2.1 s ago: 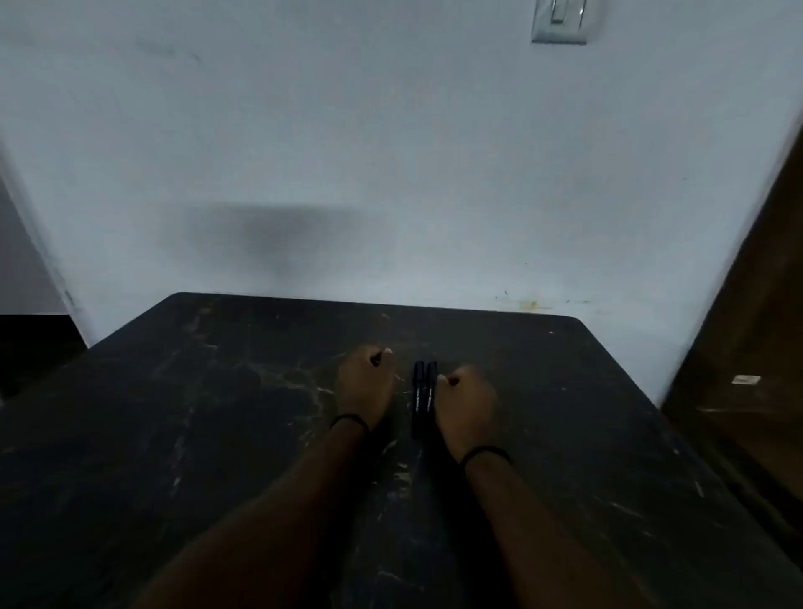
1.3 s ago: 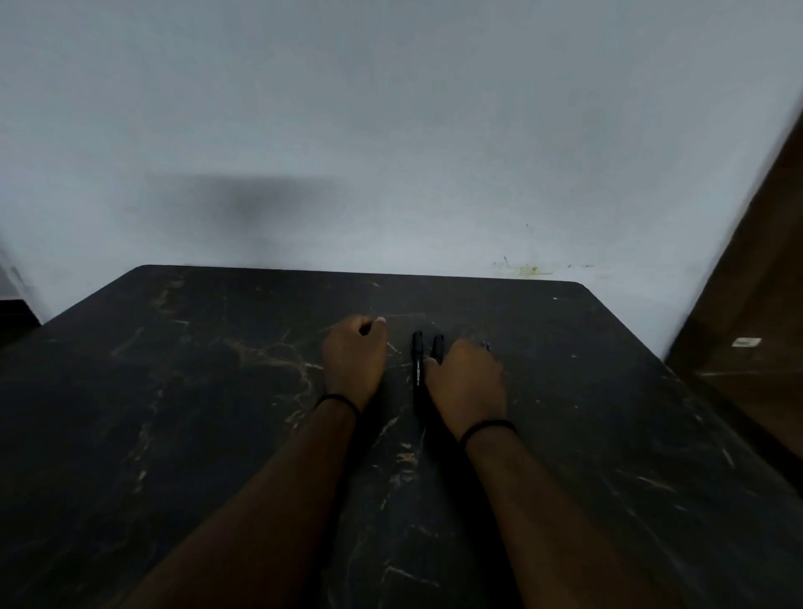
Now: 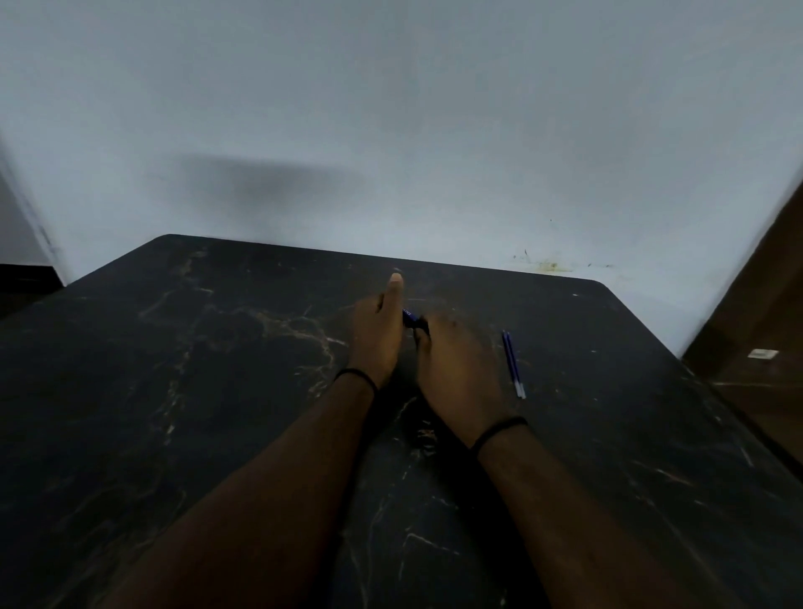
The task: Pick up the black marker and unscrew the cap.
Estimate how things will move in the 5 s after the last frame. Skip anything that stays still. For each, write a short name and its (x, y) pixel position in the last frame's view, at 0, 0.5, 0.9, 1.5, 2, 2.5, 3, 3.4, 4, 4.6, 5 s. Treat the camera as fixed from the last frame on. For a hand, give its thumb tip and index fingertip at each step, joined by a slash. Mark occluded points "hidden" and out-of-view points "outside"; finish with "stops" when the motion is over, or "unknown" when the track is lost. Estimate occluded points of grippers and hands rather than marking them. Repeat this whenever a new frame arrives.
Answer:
black pen barrel: (423, 326) (425, 331) (425, 343) (443, 333) (437, 320) (415, 328) (418, 325) (417, 327) (424, 334) (424, 329) (429, 336)
black pen cap: (408, 319) (408, 318) (393, 319) (375, 348) hidden hidden hidden hidden hidden hidden hidden
black and blue pen grip tip: hidden hidden (405, 327) (418, 315) (426, 290) (403, 303) (401, 299) (402, 301) (406, 303) stops
left hand: (395, 276)/(405, 319) (393, 289)/(398, 331) (374, 283)/(385, 322) (357, 300)/(325, 306) (407, 288)/(427, 289) (400, 291)/(413, 297) (398, 289)/(413, 291) (401, 288)/(414, 294) (406, 292)/(419, 298) (409, 296)/(420, 298) (412, 298)/(425, 299)
right hand: (419, 327)/(418, 333) (417, 320)/(430, 352) (406, 331)/(429, 365) (431, 317)/(438, 352) (437, 315)/(418, 336) (414, 320)/(411, 347) (418, 324)/(413, 331) (417, 324)/(411, 338) (412, 329)/(420, 328) (423, 316)/(413, 335) (409, 333)/(421, 334)

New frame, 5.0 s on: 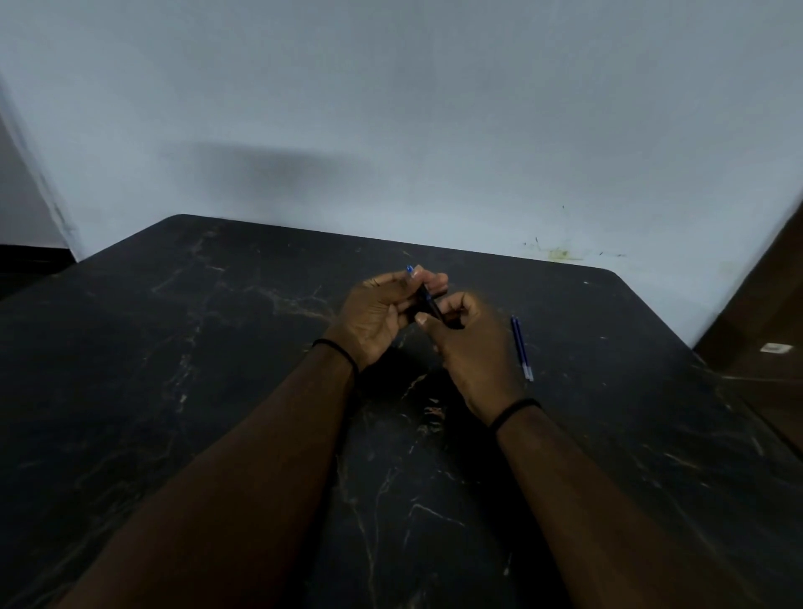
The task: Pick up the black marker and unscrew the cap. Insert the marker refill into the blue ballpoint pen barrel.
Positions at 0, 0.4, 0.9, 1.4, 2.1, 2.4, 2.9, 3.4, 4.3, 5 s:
black pen barrel: (439, 314) (441, 317) (449, 318) (465, 314) (470, 312) (489, 312) (452, 292) (415, 268) stops
black and blue pen grip tip: (420, 286) (414, 283) (411, 280) hidden hidden hidden hidden (439, 348) stops
blue ink refill: hidden hidden (425, 304) (440, 286) (450, 280) (512, 247) (515, 256) (459, 275) (541, 321) (526, 329)
left hand: (423, 278)/(435, 279) (415, 274)/(427, 275) (410, 267)/(422, 272) (410, 271)/(402, 306) (416, 285)/(413, 294) (474, 306)/(477, 303) (452, 302)/(445, 311) (419, 284)/(406, 308) stops
right hand: (419, 313)/(431, 314) (424, 316)/(429, 314) (433, 307)/(427, 320) (448, 296)/(443, 310) (452, 292)/(448, 301) (505, 265)/(506, 265) (516, 255)/(518, 258) (454, 285)/(457, 261) (550, 335)/(541, 346) (532, 339)/(532, 357)

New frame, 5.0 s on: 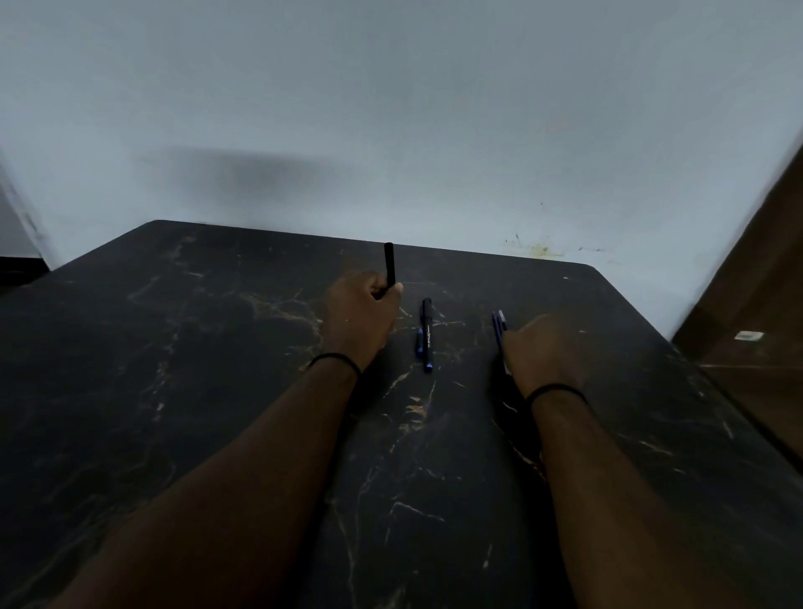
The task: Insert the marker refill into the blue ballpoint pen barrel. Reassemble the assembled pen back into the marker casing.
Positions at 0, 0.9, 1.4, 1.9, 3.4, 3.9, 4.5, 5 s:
black pen barrel: (390, 267) (391, 268) (390, 268) (391, 269) (430, 287) (434, 289) (457, 285) (481, 283)
blue ink refill: (498, 337) (498, 337) (498, 337) (468, 332) (484, 248) (485, 252) (469, 252) (493, 249)
left hand: (396, 283)/(389, 304) (398, 283)/(392, 305) (397, 283)/(391, 304) (398, 284)/(389, 308) (419, 292)/(414, 292) (424, 294)/(423, 288) (442, 297)/(439, 293) (426, 322)/(395, 318)
right hand: (511, 334)/(511, 352) (493, 319)/(505, 348) (489, 333)/(494, 346) (475, 330)/(483, 339) (482, 267)/(479, 258) (482, 269)/(477, 260) (458, 268)/(461, 270) (472, 269)/(475, 277)

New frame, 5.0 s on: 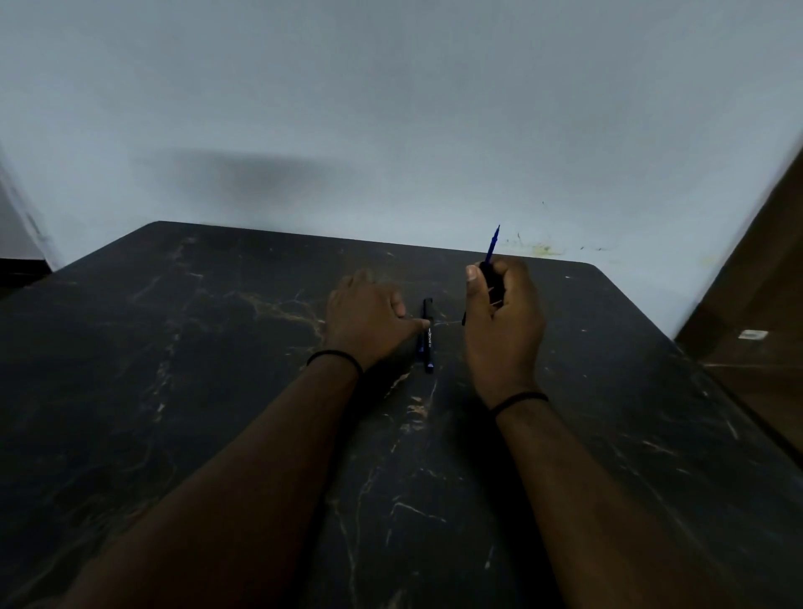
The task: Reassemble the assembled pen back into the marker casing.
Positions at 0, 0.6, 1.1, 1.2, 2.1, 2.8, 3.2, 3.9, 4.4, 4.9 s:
black pen barrel: (482, 283) (482, 281) (460, 292) (453, 296) (445, 310) (443, 312) (448, 312) (447, 308) (443, 309) (438, 311)
black and blue pen grip tip: (420, 347) (403, 310) (388, 278) (386, 273) (382, 274) (391, 278) (392, 277) (415, 282) (412, 285) (409, 287)
blue ink refill: (492, 246) (486, 247) (443, 260) (435, 269) (412, 292) (415, 296) (417, 295) hidden hidden hidden
left hand: (427, 322)/(396, 318) (407, 319)/(384, 322) (384, 266)/(391, 289) (376, 264)/(386, 278) (370, 271)/(379, 275) (378, 273)/(386, 278) (382, 270)/(388, 280) (408, 275)/(410, 284) (406, 279)/(408, 287) (403, 281)/(407, 287)
right hand: (473, 268)/(476, 276) (471, 270)/(476, 281) (448, 282)/(449, 268) (438, 289)/(438, 272) (430, 305)/(428, 303) (429, 307)/(427, 307) (432, 302)/(428, 300) (432, 305)/(439, 297) (429, 303)/(433, 303) (429, 313)/(435, 312)

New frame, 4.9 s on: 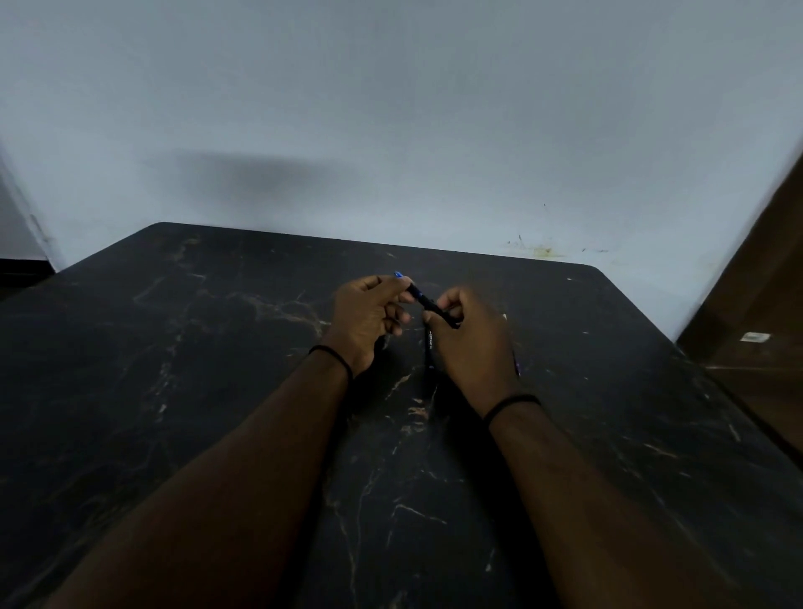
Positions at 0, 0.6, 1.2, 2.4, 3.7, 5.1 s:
left hand: (405, 283)/(409, 289) (406, 284)/(412, 289) (407, 284)/(412, 289) (407, 284)/(411, 288) (406, 285)/(410, 291) (379, 258)/(385, 273)
right hand: (431, 315)/(437, 314) (441, 301)/(443, 328) (436, 307)/(444, 325) (437, 303)/(434, 328) (426, 307)/(423, 332) (434, 298)/(428, 305)

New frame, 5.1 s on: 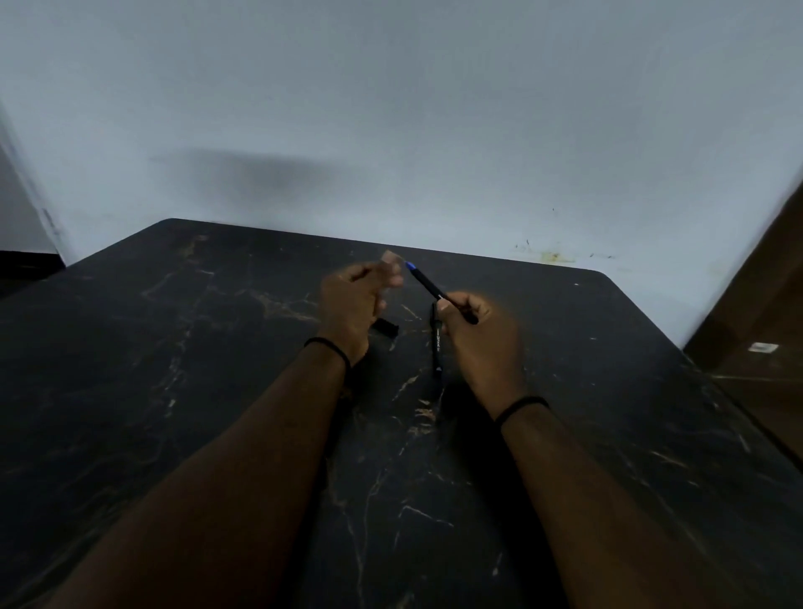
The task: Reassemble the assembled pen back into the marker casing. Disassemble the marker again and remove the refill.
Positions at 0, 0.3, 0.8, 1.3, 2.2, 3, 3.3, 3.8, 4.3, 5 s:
black pen barrel: (452, 303) (456, 307) (449, 313) (449, 313) (435, 317) (433, 317) (432, 315) (438, 316) (436, 319) (460, 320)
black pen cap: (385, 328) (385, 328) (378, 300) (371, 271) (359, 291) (391, 291) (401, 296) (410, 298) (414, 302) (453, 301)
black and blue pen grip tip: (420, 276) (426, 285) (418, 294) (419, 294) (402, 297) hidden hidden hidden hidden hidden
black capped pen: (437, 342) (437, 342) (437, 342) (437, 342) (437, 342) (437, 342) (437, 342) (437, 342) (437, 342) (431, 313)
left hand: (389, 259)/(394, 274) (370, 285)/(350, 306) (380, 312)/(369, 320) (365, 281)/(367, 271) (350, 271)/(356, 271) (375, 273)/(388, 278) (385, 277)/(398, 286) (392, 278)/(404, 290) (403, 279)/(417, 289) (424, 317)/(409, 329)
right hand: (443, 300)/(437, 307) (447, 301)/(439, 297) (441, 310)/(434, 313) (441, 308)/(431, 301) (434, 314)/(429, 314) (429, 314)/(424, 312) (427, 313)/(423, 321) (432, 312)/(427, 321) (430, 316)/(434, 333) (452, 315)/(461, 334)

